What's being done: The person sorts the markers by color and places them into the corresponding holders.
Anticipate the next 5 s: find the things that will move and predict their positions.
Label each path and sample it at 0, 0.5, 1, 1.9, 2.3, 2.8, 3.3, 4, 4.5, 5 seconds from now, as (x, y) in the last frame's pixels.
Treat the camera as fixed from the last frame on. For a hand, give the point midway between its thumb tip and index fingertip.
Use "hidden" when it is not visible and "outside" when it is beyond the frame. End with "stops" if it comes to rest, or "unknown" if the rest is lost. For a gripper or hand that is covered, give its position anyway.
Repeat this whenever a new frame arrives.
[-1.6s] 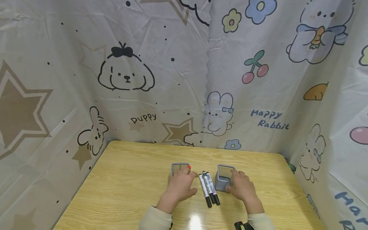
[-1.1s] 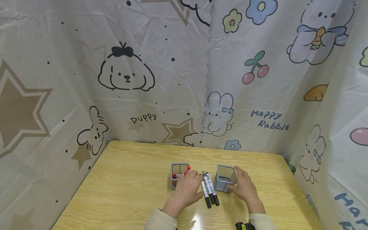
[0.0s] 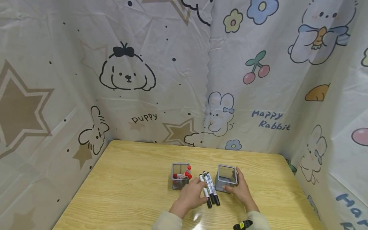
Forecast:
left hand: (202, 190) (202, 191) (201, 191) (202, 191) (201, 188) (201, 187) (200, 185) (198, 185) (199, 186) (202, 181)

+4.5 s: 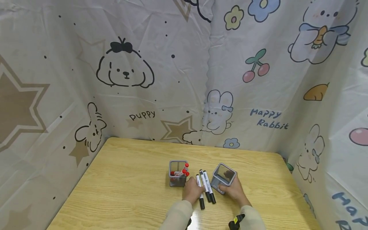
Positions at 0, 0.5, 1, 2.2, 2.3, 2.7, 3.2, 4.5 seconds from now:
white marker with black cap: (200, 192) (204, 187) (207, 178) (212, 171) (211, 170) (213, 171) (215, 172) (220, 178)
left hand: (197, 184) (200, 179) (203, 172) (206, 165) (205, 165) (206, 164) (207, 166) (211, 170)

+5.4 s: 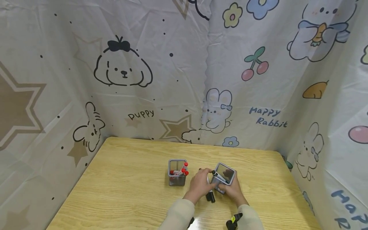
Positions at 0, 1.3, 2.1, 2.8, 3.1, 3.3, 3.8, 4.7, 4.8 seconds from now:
white marker with black cap: (208, 197) (204, 186) (201, 191) (201, 189) (202, 187) (202, 184) (205, 179) (208, 171) (209, 169)
left hand: (209, 175) (202, 184) (198, 184) (199, 182) (199, 181) (199, 178) (200, 171) (204, 167) (204, 165)

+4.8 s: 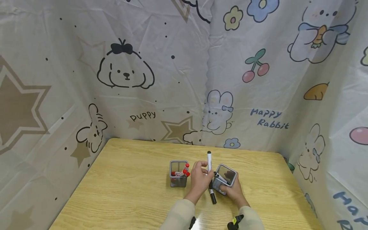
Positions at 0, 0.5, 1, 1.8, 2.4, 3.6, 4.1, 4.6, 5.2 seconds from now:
white marker with black cap: (210, 170) (211, 167) (213, 169) (214, 171) (216, 174) (220, 177) stops
left hand: (205, 166) (207, 165) (207, 165) (208, 167) (209, 169) (211, 171) (211, 172) (209, 177) (205, 180)

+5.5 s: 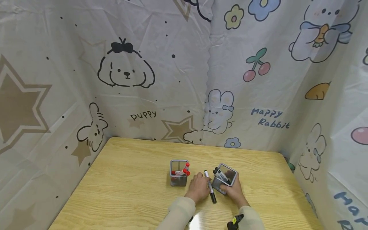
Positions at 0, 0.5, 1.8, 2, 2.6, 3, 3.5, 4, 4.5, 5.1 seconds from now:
white marker with black cap: (210, 187) (210, 186) (203, 187) (204, 184) (207, 179) (208, 174) (208, 166) (210, 164) (212, 164) (214, 168)
left hand: (205, 182) (204, 182) (200, 181) (201, 178) (204, 167) (204, 163) (203, 157) (204, 156) (205, 158) (206, 162)

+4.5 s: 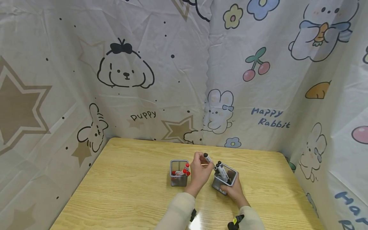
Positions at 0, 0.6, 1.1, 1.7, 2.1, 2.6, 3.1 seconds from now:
white marker with black cap: (212, 164) (214, 168) (215, 171) (218, 175) (220, 177) stops
left hand: (205, 158) (206, 162) (206, 164) (209, 168) (211, 170) stops

